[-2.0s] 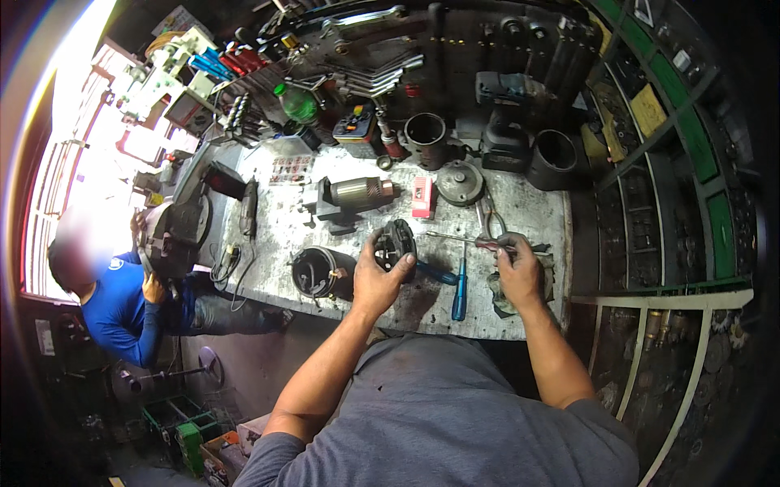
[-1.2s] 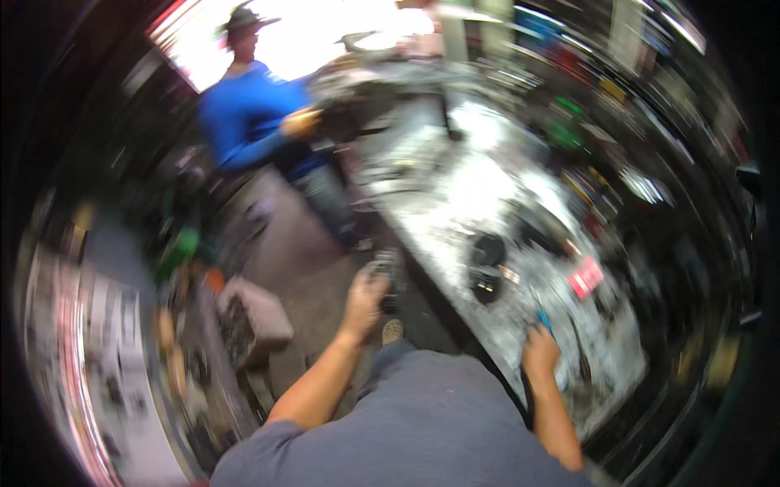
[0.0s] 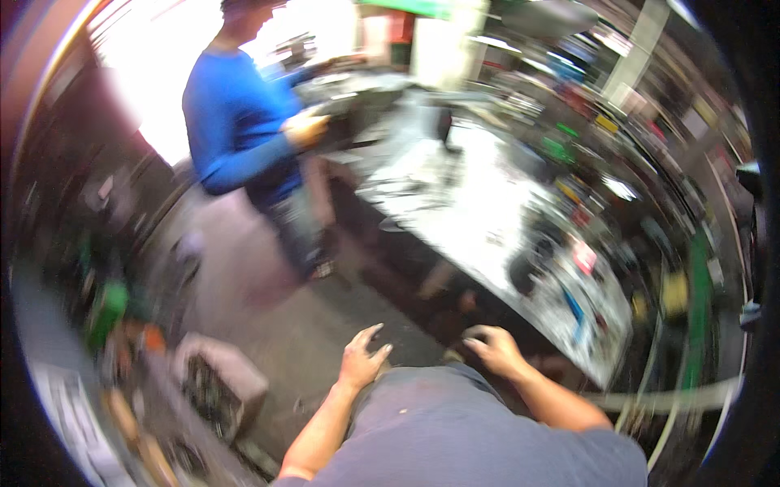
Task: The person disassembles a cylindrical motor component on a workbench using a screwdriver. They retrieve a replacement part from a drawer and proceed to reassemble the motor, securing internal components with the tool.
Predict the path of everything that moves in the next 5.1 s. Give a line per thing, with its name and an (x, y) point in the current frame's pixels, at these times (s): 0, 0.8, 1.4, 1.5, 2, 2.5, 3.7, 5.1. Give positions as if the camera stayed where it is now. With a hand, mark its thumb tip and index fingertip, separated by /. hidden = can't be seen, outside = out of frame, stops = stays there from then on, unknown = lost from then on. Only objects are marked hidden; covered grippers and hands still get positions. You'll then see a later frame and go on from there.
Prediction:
left hand: (389, 349)/(378, 328) (480, 316)/(474, 298) (442, 314)/(430, 301) (425, 323)/(411, 312) (402, 330)/(390, 321) (405, 338)/(394, 331) (404, 340)/(394, 335) (400, 346)/(391, 341)
right hand: (469, 342)/(469, 336) (552, 331)/(548, 326) (570, 269)/(569, 263) (568, 267)/(567, 262) (566, 270)/(564, 263) (568, 277)/(560, 274) (560, 274)/(561, 275) (571, 278)/(561, 273)

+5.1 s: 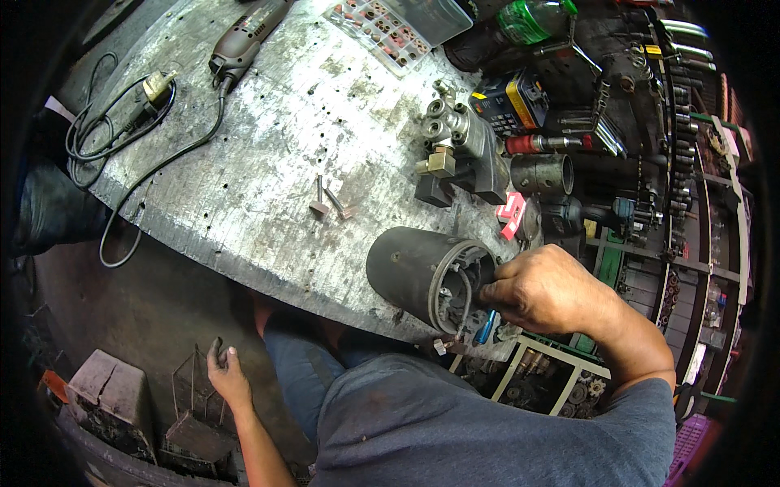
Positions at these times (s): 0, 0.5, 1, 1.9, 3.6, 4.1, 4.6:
dark cylindrical motor housing with brush leads: (430, 278) (432, 280) (428, 276) (422, 278) (402, 270) (416, 269) (436, 278)
blue-handled screwdriver: (485, 295) (485, 295) (485, 295) (485, 295) (477, 327) (486, 299) (482, 284)
left hand: (230, 349)/(217, 338) (231, 348)/(219, 338) (401, 359)/(396, 322) (443, 312)/(430, 240) (403, 275)/(394, 263) (409, 264)/(401, 254) (437, 297)/(421, 268)
right hand: (505, 315)/(486, 295) (507, 310)/(482, 295) (495, 300)/(468, 287) (480, 282)/(452, 271) (470, 335)/(469, 317) (476, 310)/(478, 293) (470, 300)/(481, 284)

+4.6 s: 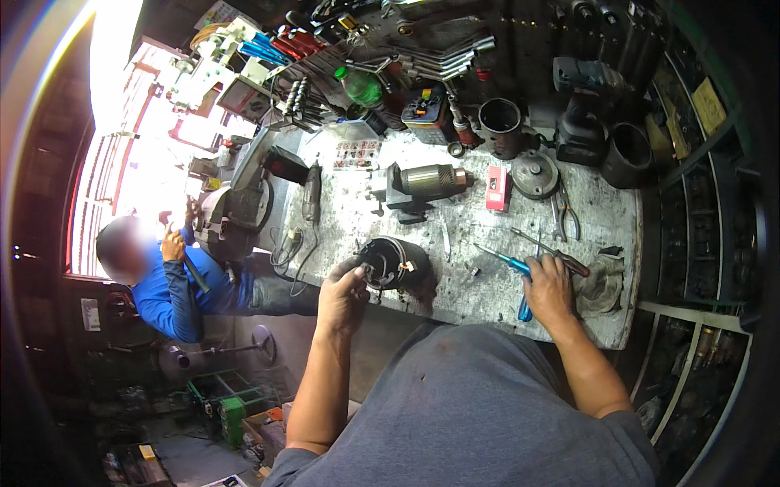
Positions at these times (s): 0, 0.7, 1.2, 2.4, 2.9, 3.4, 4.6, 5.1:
left hand: (360, 270)/(361, 260) (339, 302)/(342, 287) (329, 279)/(335, 273) (391, 292)/(396, 247) (391, 295)/(400, 250) (367, 284)/(380, 271) (360, 286)/(364, 283) (360, 292)/(366, 285)
right hand: (526, 281)/(530, 261) (421, 281)/(424, 260) (432, 271)/(433, 255) (429, 296)/(430, 273) (431, 303)/(428, 280) (425, 308)/(422, 284) (424, 280)/(427, 269) (417, 272)/(410, 260)

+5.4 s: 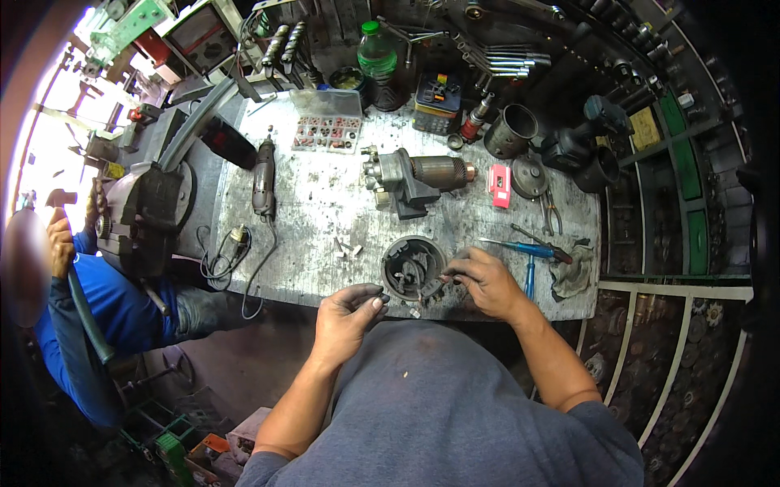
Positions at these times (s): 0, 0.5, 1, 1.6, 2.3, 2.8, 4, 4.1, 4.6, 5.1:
blue-handled screwdriver: (530, 276) (530, 276) (530, 276) (530, 276) (528, 279) (529, 299) (483, 290) (482, 289) (486, 288) (483, 295)
left hand: (380, 298)/(380, 288) (424, 271)/(422, 261) (431, 270)/(419, 273) (424, 276)/(418, 280) (439, 296)/(422, 277) (427, 294)/(419, 282) (429, 295)/(426, 275) (429, 294)/(426, 275) (432, 296)/(430, 278) (432, 297)/(430, 281)
right hand: (459, 279)/(446, 270) (460, 293)/(454, 280) (452, 301)/(447, 285) (456, 304)/(450, 288) (530, 271)/(547, 248) (537, 319)/(542, 308) (500, 303)/(497, 281) (502, 302)/(497, 281) (500, 300)/(503, 284) (492, 301)/(496, 299)

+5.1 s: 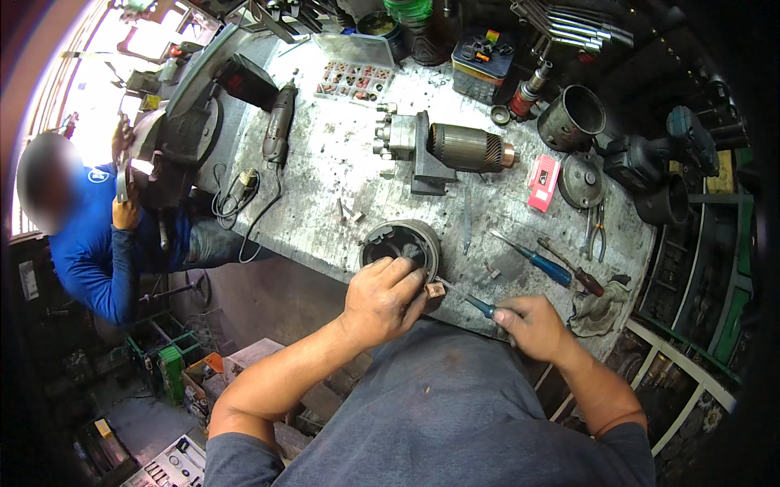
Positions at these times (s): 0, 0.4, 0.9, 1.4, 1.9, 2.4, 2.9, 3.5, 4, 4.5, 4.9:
blue-handled screwdriver: (484, 307) (489, 301) (488, 300) (487, 305) (486, 306) (488, 304) (484, 294) (490, 306) (483, 289) (462, 272) (456, 259)
left hand: (420, 294)/(421, 276) (419, 295)/(420, 275) (425, 289)/(417, 267) (425, 290)/(419, 273) (424, 293)/(415, 279) (428, 289)/(413, 282) (428, 288)/(412, 284) (408, 299)/(397, 265) (366, 289)/(357, 254) (331, 269)/(330, 241) (366, 284)/(377, 258)
right hand: (489, 319)/(497, 316) (498, 314)/(504, 298) (498, 316)/(499, 287) (494, 316)/(481, 306) (493, 318)/(492, 325) (494, 320)/(494, 295) (490, 304)/(492, 288) (498, 323)/(497, 300) (476, 306)/(478, 300) (447, 282)/(456, 273) (449, 265)/(453, 243)

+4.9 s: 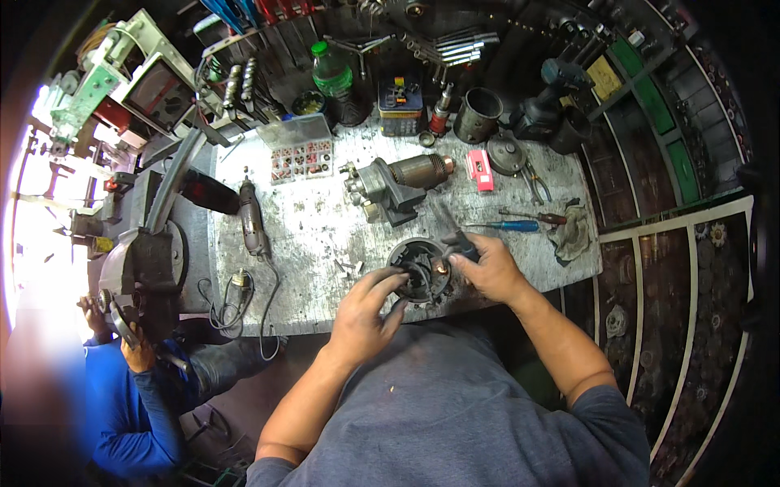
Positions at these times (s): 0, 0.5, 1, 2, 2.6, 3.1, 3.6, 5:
blue-handled screwdriver: (461, 241) (495, 252) (483, 252) (486, 280) (481, 272) (480, 274) (489, 271) (485, 285)
left hand: (403, 302)/(404, 274) (430, 272)/(433, 258) (425, 270)/(422, 257) (439, 286)/(418, 279) (431, 284)/(421, 282) (434, 286)/(426, 284) (442, 284)/(431, 286) (435, 297)/(430, 286)
right hand: (452, 259)/(445, 243) (488, 268)/(483, 259) (483, 269)/(477, 259) (499, 288)/(487, 271) (502, 283)/(486, 271) (504, 286)/(483, 273) (503, 278)/(484, 266) (503, 295)/(487, 279)

